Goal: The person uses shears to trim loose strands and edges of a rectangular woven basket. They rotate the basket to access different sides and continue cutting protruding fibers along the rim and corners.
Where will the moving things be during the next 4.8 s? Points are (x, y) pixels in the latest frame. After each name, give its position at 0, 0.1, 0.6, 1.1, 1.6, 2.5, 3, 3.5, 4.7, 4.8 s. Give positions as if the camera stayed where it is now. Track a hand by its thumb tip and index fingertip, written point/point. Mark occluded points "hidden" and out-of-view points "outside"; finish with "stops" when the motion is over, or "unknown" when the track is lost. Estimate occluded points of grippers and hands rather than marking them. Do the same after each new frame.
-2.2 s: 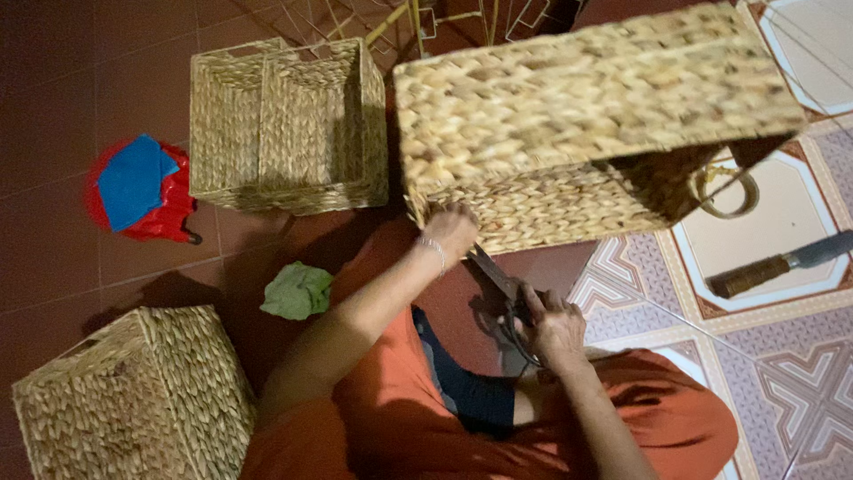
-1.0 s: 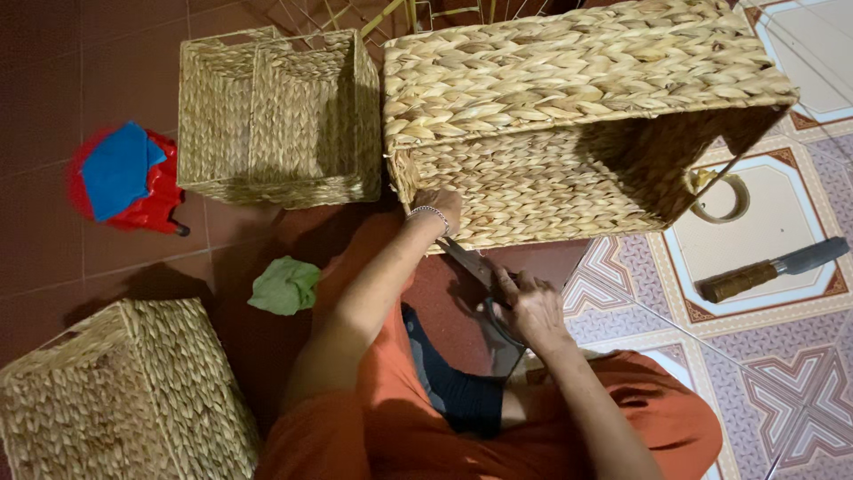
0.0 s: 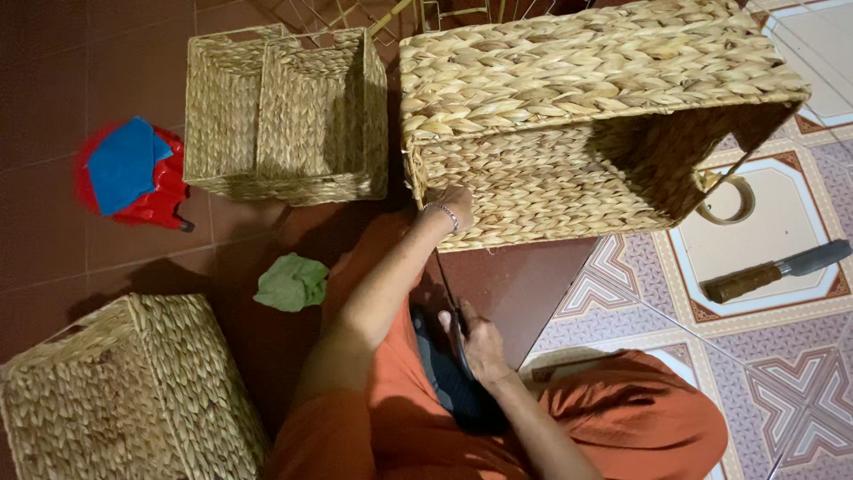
large rectangular woven basket: (586, 124) (587, 123) (574, 125) (576, 130) (563, 126) (575, 140) stops
black-handled metal shears: (454, 309) (455, 310) (483, 332) (559, 280) (546, 257) (539, 237) (537, 240) (535, 237) (547, 241) (546, 242)
left hand: (459, 216)/(459, 208) (459, 216)/(459, 207) (453, 197)/(457, 175) (453, 194)/(457, 179) (487, 197)/(486, 198) (473, 183)/(475, 179) (471, 184)/(472, 183) (470, 182)/(472, 181) (476, 185)/(478, 184) (484, 184)/(483, 187)
right hand: (444, 313)/(459, 296) (445, 313)/(459, 299) (471, 330)/(477, 324) (555, 300)/(576, 277) (548, 282)/(564, 246) (533, 257)/(547, 220) (548, 248)/(549, 221) (531, 255)/(545, 212) (543, 256)/(556, 223) (543, 259)/(559, 232)

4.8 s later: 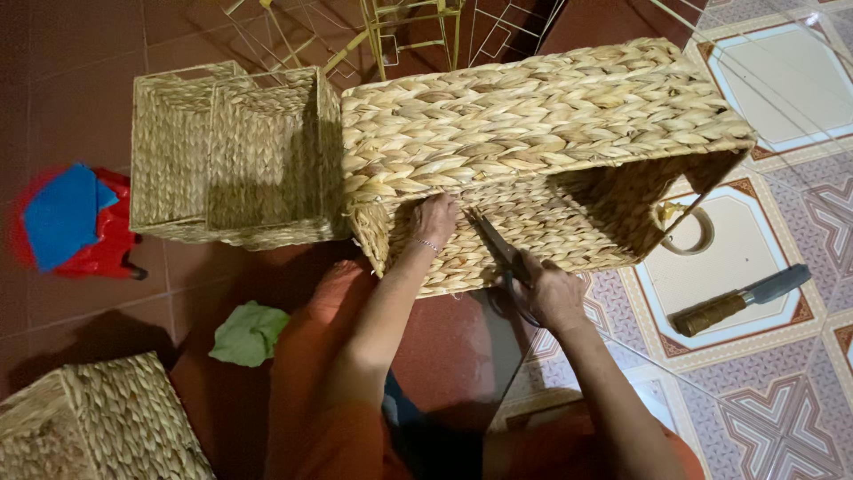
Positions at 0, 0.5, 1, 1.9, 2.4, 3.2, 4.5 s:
large rectangular woven basket: (536, 165) (517, 162) (482, 165) (468, 167) (465, 166) (492, 172) (517, 204)
black-handled metal shears: (513, 264) (651, 315) (595, 356) (590, 350) (593, 325) (685, 323) (734, 382)
left hand: (450, 208)/(450, 212) (478, 221)/(480, 226) (578, 255)/(574, 249) (574, 242)/(573, 243) (574, 244)/(572, 244) (510, 268)/(514, 257) (353, 208)/(348, 201)
right hand: (511, 282)/(525, 254) (648, 320)/(645, 333) (636, 355)/(575, 337) (633, 354)/(566, 332) (633, 328)/(570, 306) (666, 313)/(667, 303) (692, 382)/(718, 369)

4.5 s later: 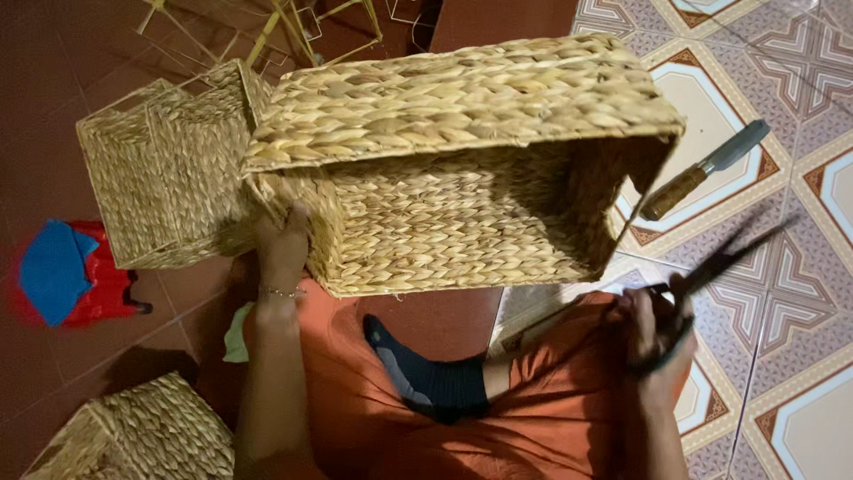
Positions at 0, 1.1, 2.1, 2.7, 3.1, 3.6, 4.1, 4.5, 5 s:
large rectangular woven basket: (460, 167) (454, 182) (451, 190) (498, 184) (506, 177) (505, 176) (504, 175) (513, 174) (517, 166)
black-handled metal shears: (682, 291) (580, 306) (578, 308) (589, 306) (589, 297) (602, 304) stops
left hand: (300, 206)/(296, 201) (496, 244)/(500, 247) (492, 250)/(497, 252) (504, 258)/(506, 252) (291, 243)/(281, 229) (328, 244)/(329, 239) (308, 245)/(319, 242) (420, 309)/(419, 312) (392, 317)/(395, 334)
right hand: (642, 299)/(670, 282) (585, 335)/(594, 301) (586, 333)/(593, 300) (593, 331)/(601, 299) (594, 329)/(600, 294) (599, 326)/(614, 296) (597, 327)/(613, 297) (599, 334)/(606, 299) (599, 330)/(606, 297)

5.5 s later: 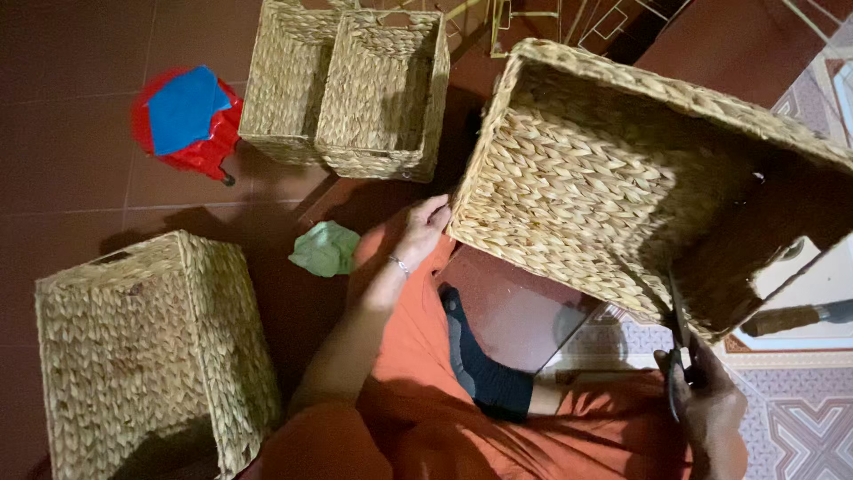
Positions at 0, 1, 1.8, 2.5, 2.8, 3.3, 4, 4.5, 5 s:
large rectangular woven basket: (646, 187) (592, 165) (585, 158) (593, 155) (603, 155) (596, 156) (601, 156) (661, 195) (686, 175)
black-handled metal shears: (678, 333) (582, 331) (472, 312) (544, 333) (538, 332) (527, 324) (591, 378) (674, 412) (675, 380)
left hand: (447, 207)/(447, 194) (442, 236)/(445, 237) (434, 244)/(440, 239) (467, 249)/(463, 257) (463, 251)/(461, 255) (446, 252)/(443, 258) (435, 249)/(443, 243) (618, 310)/(606, 291) (629, 311)/(635, 297)
right hand: (668, 353)/(686, 329) (608, 330)/(566, 326) (473, 311)/(462, 305) (574, 338)/(524, 329) (558, 335)/(516, 329) (540, 321)/(506, 324) (610, 394)/(588, 387) (642, 441)/(695, 395) (640, 416)/(715, 372)

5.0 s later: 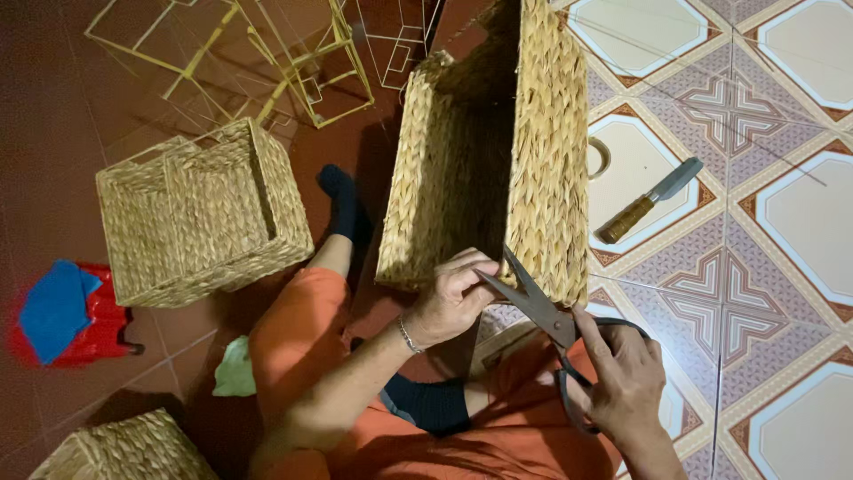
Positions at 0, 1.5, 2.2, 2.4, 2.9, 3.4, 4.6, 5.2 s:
large rectangular woven basket: (486, 153) (484, 157) (474, 163) (473, 165) (471, 167) (472, 169) (488, 157) (498, 175)
black-handled metal shears: (560, 327) (579, 280) (626, 376) (613, 377) (603, 351) (584, 339) (658, 309) (626, 310)
left hand: (498, 287)/(497, 272) (506, 272)/(508, 272) (501, 288)/(497, 289) (503, 291)/(495, 288) (509, 287)/(497, 286) (509, 289)/(498, 289) (480, 183)/(448, 194) (510, 96)/(497, 68)
right hand: (550, 370)/(581, 306) (560, 294)/(576, 276) (611, 390)/(617, 351) (606, 404)/(614, 365) (604, 382)/(606, 343) (578, 364)/(582, 331) (662, 333)/(657, 300) (601, 334)/(635, 292)

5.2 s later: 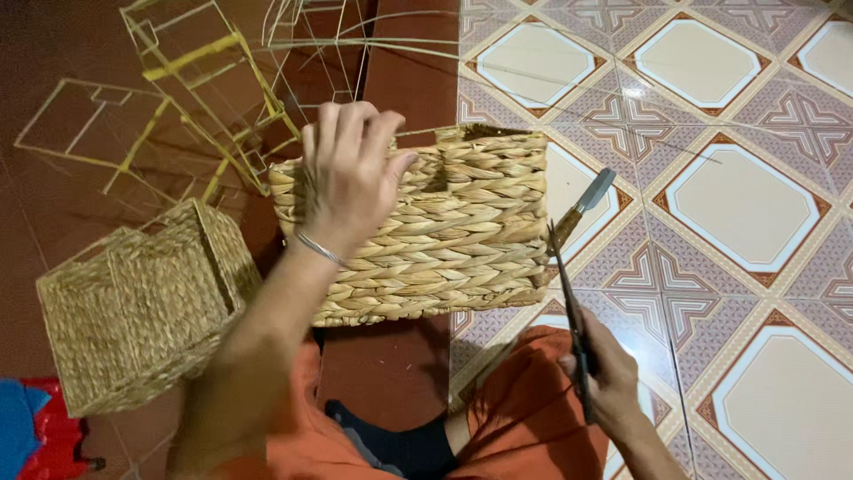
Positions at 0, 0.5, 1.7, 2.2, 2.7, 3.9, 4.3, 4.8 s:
large rectangular woven basket: (413, 224) (413, 216) (413, 205) (434, 204) (441, 213) (476, 226) (473, 223) (482, 232)
black-handled metal shears: (576, 327) (558, 326) (583, 273) (581, 259) (595, 255) (612, 290) (612, 283) (621, 303)
left hand: (409, 154)/(390, 133) (529, 233)/(532, 222) (503, 194)/(497, 193) (405, 163)/(402, 150) (300, 206)/(279, 179) (343, 286)/(334, 261) (328, 270)/(331, 269) (360, 290)/(318, 253)
right hand: (557, 354)/(581, 307) (540, 353)/(565, 307) (574, 307)/(604, 251) (553, 278)/(568, 255) (566, 273)/(578, 253) (590, 294)/(591, 280) (592, 289)/(594, 271) (597, 307)/(599, 278)

